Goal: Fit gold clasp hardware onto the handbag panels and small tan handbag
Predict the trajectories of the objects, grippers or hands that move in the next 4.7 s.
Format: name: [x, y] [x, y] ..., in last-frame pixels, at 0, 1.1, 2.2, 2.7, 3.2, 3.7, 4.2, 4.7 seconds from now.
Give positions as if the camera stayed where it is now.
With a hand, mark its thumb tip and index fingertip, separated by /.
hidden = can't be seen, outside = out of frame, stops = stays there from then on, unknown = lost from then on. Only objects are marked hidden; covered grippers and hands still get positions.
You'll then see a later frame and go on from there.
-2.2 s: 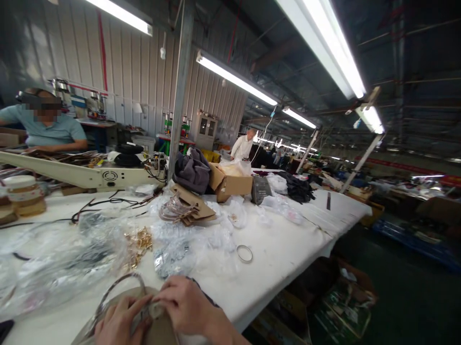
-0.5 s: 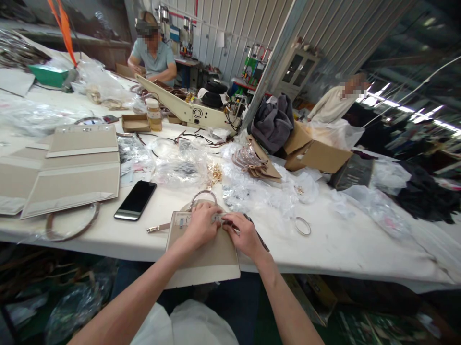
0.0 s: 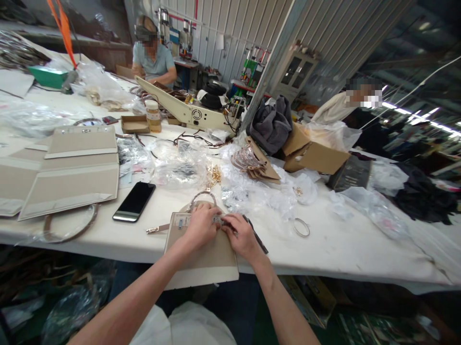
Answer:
tan handbag panel with beige backing and handle: [204, 249] [210, 224] [204, 251] stops
dark flat metal tool: [257, 238] [252, 218] [237, 214] [227, 211] stops
right hand: [228, 224]/[222, 217] [253, 224]/[252, 222] [238, 196]/[238, 219] [233, 194]/[234, 213] [232, 199]/[232, 219] [238, 190]/[241, 212] [237, 179]/[242, 200] [238, 181]/[241, 204]

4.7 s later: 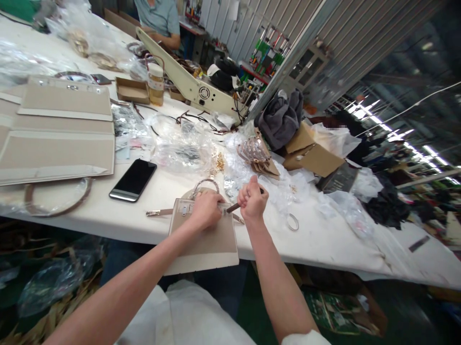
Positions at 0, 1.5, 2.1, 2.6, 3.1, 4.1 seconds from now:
tan handbag panel with beige backing and handle: [204, 237] [203, 235] [198, 235] [196, 235] stops
dark flat metal tool: [243, 202] [241, 206] [196, 204] hidden hidden [188, 203]
left hand: [220, 207]/[225, 203] [187, 195]/[188, 188] [177, 206]/[181, 202] [180, 208]/[179, 206] stops
right hand: [254, 174]/[250, 196] [247, 187]/[243, 207] [203, 182]/[200, 206] unknown

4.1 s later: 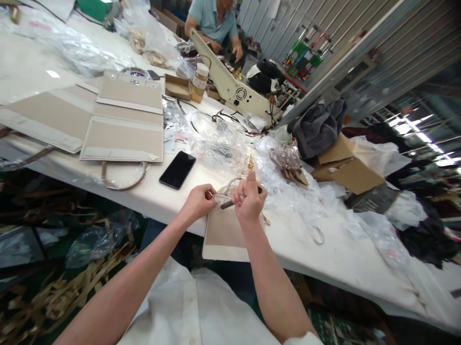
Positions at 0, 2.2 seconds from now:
right hand: [253, 172]/[247, 196] [244, 177]/[239, 200]

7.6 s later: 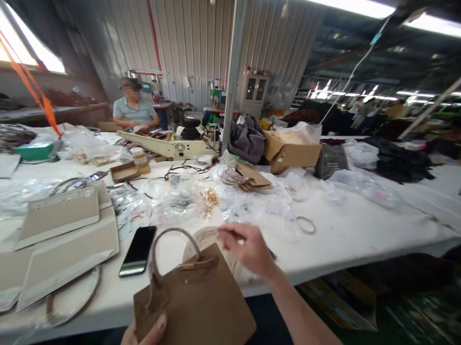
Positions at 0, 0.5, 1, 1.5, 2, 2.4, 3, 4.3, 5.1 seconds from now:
tan handbag panel with handle and straps: hidden [204, 290] [202, 301] [203, 299] [204, 305] [205, 312] [204, 311] [206, 316] [209, 315]
gold clasp: hidden hidden [217, 203] [226, 219] [226, 258] [225, 266] [209, 272] [206, 275] [208, 278]
right hand: [218, 235]/[213, 231] [215, 206]/[216, 205] [217, 207]/[215, 204] [226, 219]/[223, 215] [209, 258]/[205, 249] [227, 271]/[216, 268] [212, 270]/[201, 266] [208, 275]/[204, 280] [210, 277]/[208, 285]

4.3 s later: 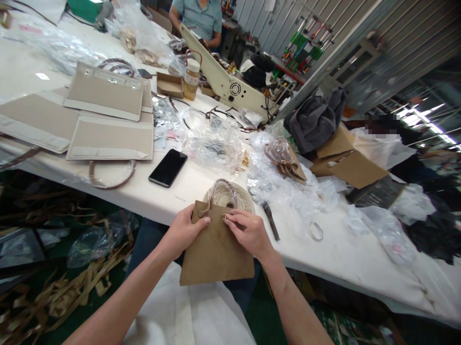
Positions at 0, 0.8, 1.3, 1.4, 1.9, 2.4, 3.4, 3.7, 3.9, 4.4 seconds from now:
tan handbag panel with handle and straps: [217, 244] [219, 245] [219, 245] [218, 245] [219, 244] [225, 240] [228, 219] stops
gold clasp: [225, 218] [225, 220] [224, 219] [223, 218] [226, 219] [228, 219] [234, 203] [234, 205] [233, 202] [233, 199]
left hand: [211, 218]/[210, 213] [212, 214]/[211, 212] [214, 214]/[212, 212] [214, 214]/[213, 212] [213, 219]/[209, 215] [224, 221]/[218, 213] [227, 204]/[223, 197] [230, 205]/[224, 202] [233, 202]/[226, 200] [231, 200]/[224, 198]
right hand: [228, 219]/[222, 220] [227, 221]/[223, 225] [226, 219]/[224, 226] [227, 222]/[222, 225] [231, 225]/[229, 210] [231, 222]/[238, 212] [239, 205]/[237, 199] [238, 205]/[237, 201] [237, 201]/[239, 197] [236, 200]/[239, 196]

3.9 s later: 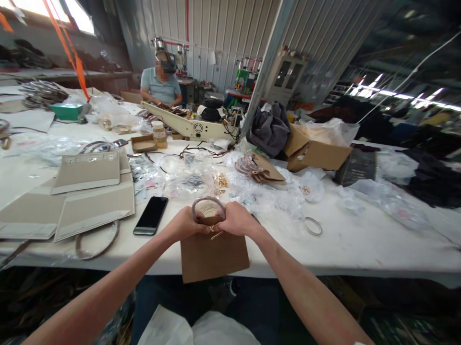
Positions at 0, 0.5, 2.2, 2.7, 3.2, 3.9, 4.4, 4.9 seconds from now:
tan handbag panel with handle and straps: [214, 251] [213, 251] hidden hidden [212, 265] [205, 273] [205, 274] [199, 281]
gold clasp: [213, 229] [213, 227] hidden hidden [210, 230] [206, 234] [202, 238] [189, 245]

